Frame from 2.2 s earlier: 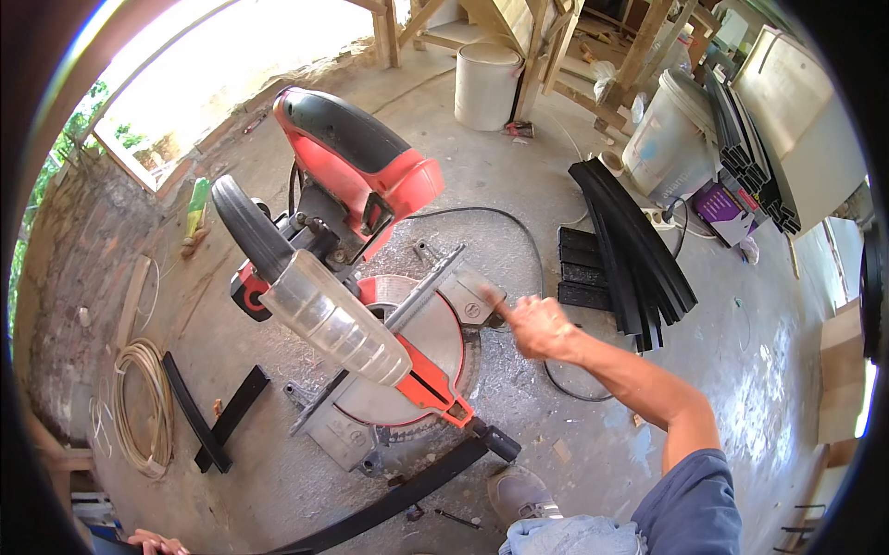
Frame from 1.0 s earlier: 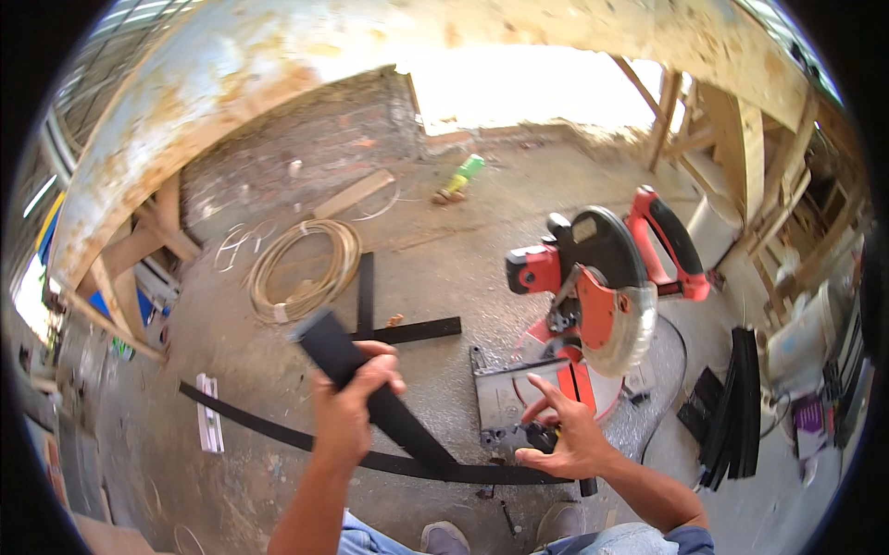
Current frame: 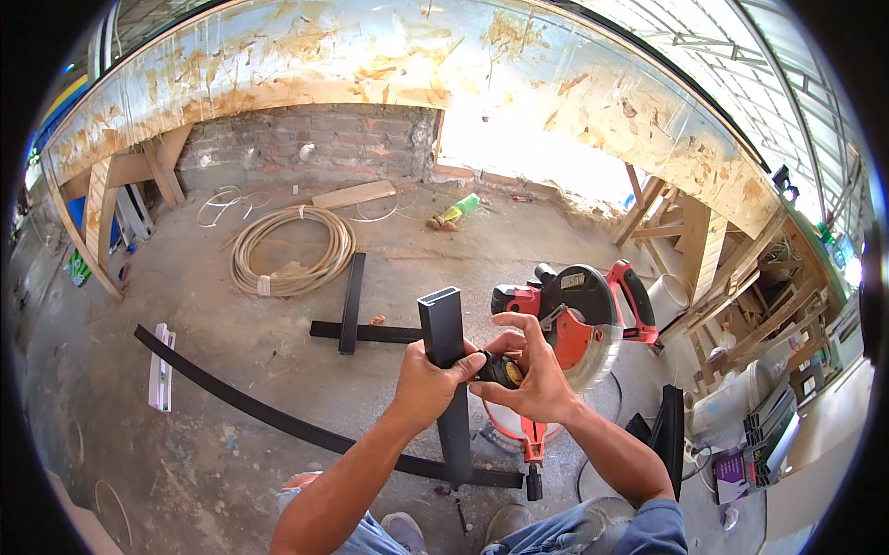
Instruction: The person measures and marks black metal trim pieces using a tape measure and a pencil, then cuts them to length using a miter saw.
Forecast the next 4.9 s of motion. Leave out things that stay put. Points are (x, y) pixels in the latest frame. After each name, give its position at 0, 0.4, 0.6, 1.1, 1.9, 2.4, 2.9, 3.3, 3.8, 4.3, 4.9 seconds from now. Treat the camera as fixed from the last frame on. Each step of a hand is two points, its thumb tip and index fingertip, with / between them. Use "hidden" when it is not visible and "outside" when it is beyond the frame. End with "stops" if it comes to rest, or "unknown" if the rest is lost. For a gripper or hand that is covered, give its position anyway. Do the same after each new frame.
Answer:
short black metal trim piece: (449, 382) (378, 354) (365, 340) (369, 340) (352, 332) (353, 328) (353, 328) (355, 329) (348, 347) (325, 298) (358, 302)
black and yellow tape measure: (503, 370) (516, 396) (541, 417) (521, 410) (574, 384) (581, 386) (579, 386) (578, 386) (571, 387) (482, 505) (481, 525)
left hand: (484, 357)/(475, 355) (370, 288)/(372, 293) (298, 266)/(331, 283) (258, 294)/(340, 290) (192, 282)/(229, 282) (192, 279)/(228, 279) (190, 279)/(226, 281) (192, 279)/(226, 282) (195, 278)/(249, 281) (252, 305)/(258, 308) (333, 337)/(346, 331)
right hand: (477, 387)/(499, 322) (511, 402)/(516, 379) (535, 419)/(532, 409) (515, 409)/(509, 399) (539, 394)/(546, 366) (543, 394)/(551, 368) (542, 395)/(550, 367) (540, 395)/(549, 368) (541, 397)/(551, 360) (473, 503)/(469, 496) (468, 525)/(461, 523)

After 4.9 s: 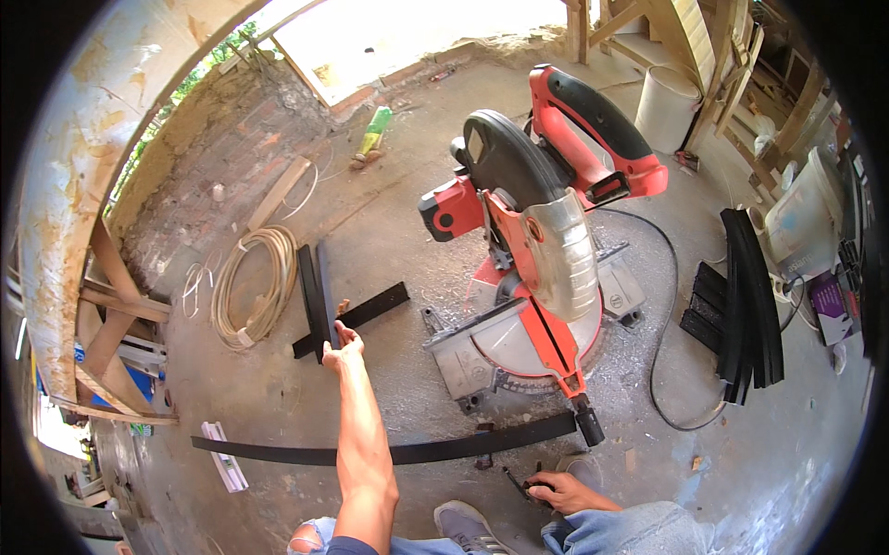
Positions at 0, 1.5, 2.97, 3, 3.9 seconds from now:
long black metal trim piece: (400, 454) (411, 452) (477, 336) stops
black and yellow tape measure: (542, 488) (513, 494) (513, 494) (513, 494) (502, 494)
left hand: (322, 343)/(331, 329) (334, 470)/(335, 443) (453, 368)/(417, 340) (453, 368)/(417, 339) (378, 404)/(371, 373)
right hand: (529, 490)/(527, 483) (516, 447)/(513, 423) (628, 277)/(627, 253) (628, 278)/(628, 253) (509, 509)/(503, 488)

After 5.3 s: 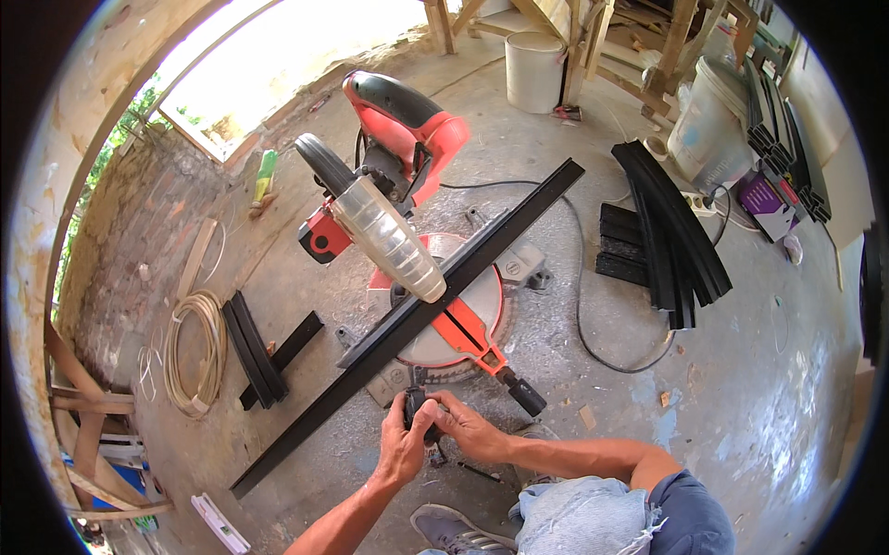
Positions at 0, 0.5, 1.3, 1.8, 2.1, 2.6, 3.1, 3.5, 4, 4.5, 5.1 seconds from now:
black and yellow tape measure: (420, 412) (433, 390) (383, 358) (384, 359) (381, 364) stops
dark pencil: (479, 472) (479, 472) (479, 472) (479, 472) (479, 472) (479, 472) (467, 471) (487, 319) (468, 268) stops
left hand: (433, 406)/(425, 398) (449, 399)/(425, 362) (395, 351)/(393, 351) (395, 350)/(391, 355) (393, 358)/(389, 359) (392, 366)/(388, 363) (397, 357)/(392, 360) stops
right hand: (433, 409)/(417, 401) (448, 386)/(441, 369) (586, 160)/(591, 165) (581, 179)/(583, 187) (575, 182)/(575, 189) (565, 227)/(566, 220) (488, 487)/(489, 477) (485, 342)/(490, 343) (462, 285)/(455, 294) (460, 297)/(453, 296) (460, 300)/(452, 298)

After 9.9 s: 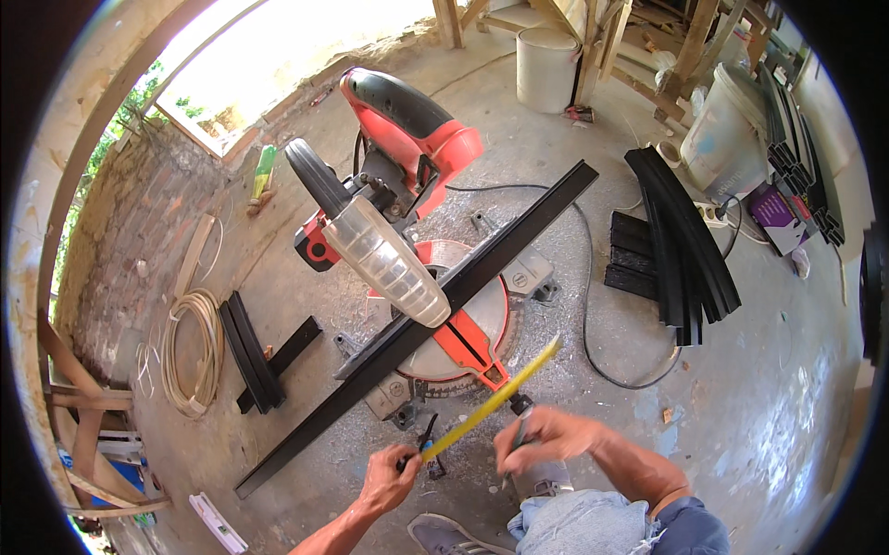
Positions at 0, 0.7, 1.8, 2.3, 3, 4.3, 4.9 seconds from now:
long black metal trim piece: (410, 334) (410, 334) (453, 297) (452, 303) (441, 313) (474, 269) (477, 269)
black and yellow tape measure: (407, 462) (428, 479) (444, 470) stops
dark pencil: (520, 434) (476, 472) stops
red and black miter saw: (371, 222) (371, 222) (371, 222) (371, 222) (371, 222) (432, 307) (432, 311)
left hand: (417, 459)/(414, 455) (453, 482)/(449, 464) (433, 356)/(422, 339) (423, 357)/(416, 338) (419, 352)/(416, 334) (406, 369)/(395, 350) (405, 365)/(394, 344)
right hand: (508, 467)/(504, 470) (487, 386)/(498, 382) (509, 275)/(512, 258) (498, 289)/(501, 271) (495, 29)/(501, 7) (521, 331)/(523, 258) (525, 330)/(523, 264)

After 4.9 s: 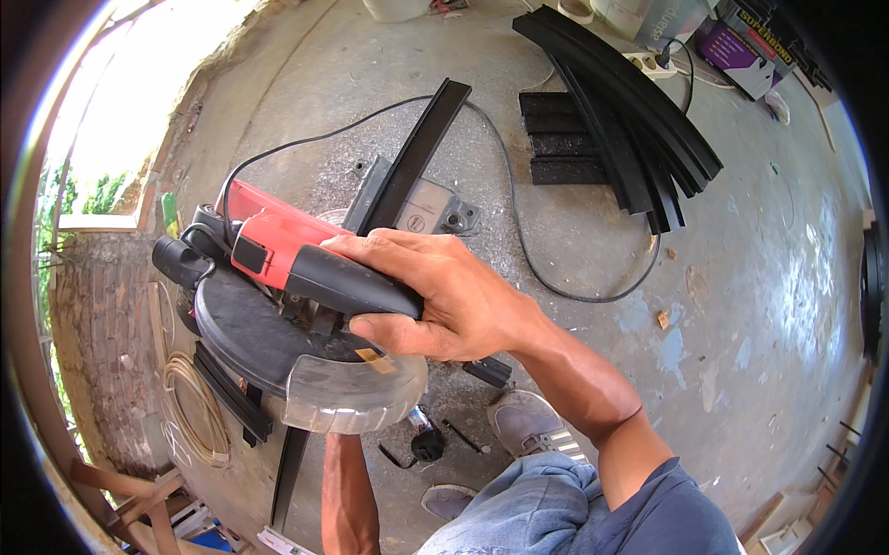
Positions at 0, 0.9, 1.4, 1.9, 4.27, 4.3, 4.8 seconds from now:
long black metal trim piece: (372, 228) (372, 225) (315, 374) (326, 363) (333, 367) stops
red and black miter saw: (299, 325) (301, 318) (301, 317) (295, 286) (298, 258) stops
left hand: (347, 356)/(327, 341) (346, 352)/(325, 336) (346, 347)/(323, 331) (360, 333)/(345, 316) (375, 315)/(354, 305) stops
right hand: (368, 333)/(339, 246) (370, 329)/(341, 246) (364, 322)/(341, 243) (289, 234)/(333, 266) (293, 152)/(343, 224) (293, 151)/(343, 223) (307, 152)/(351, 223)

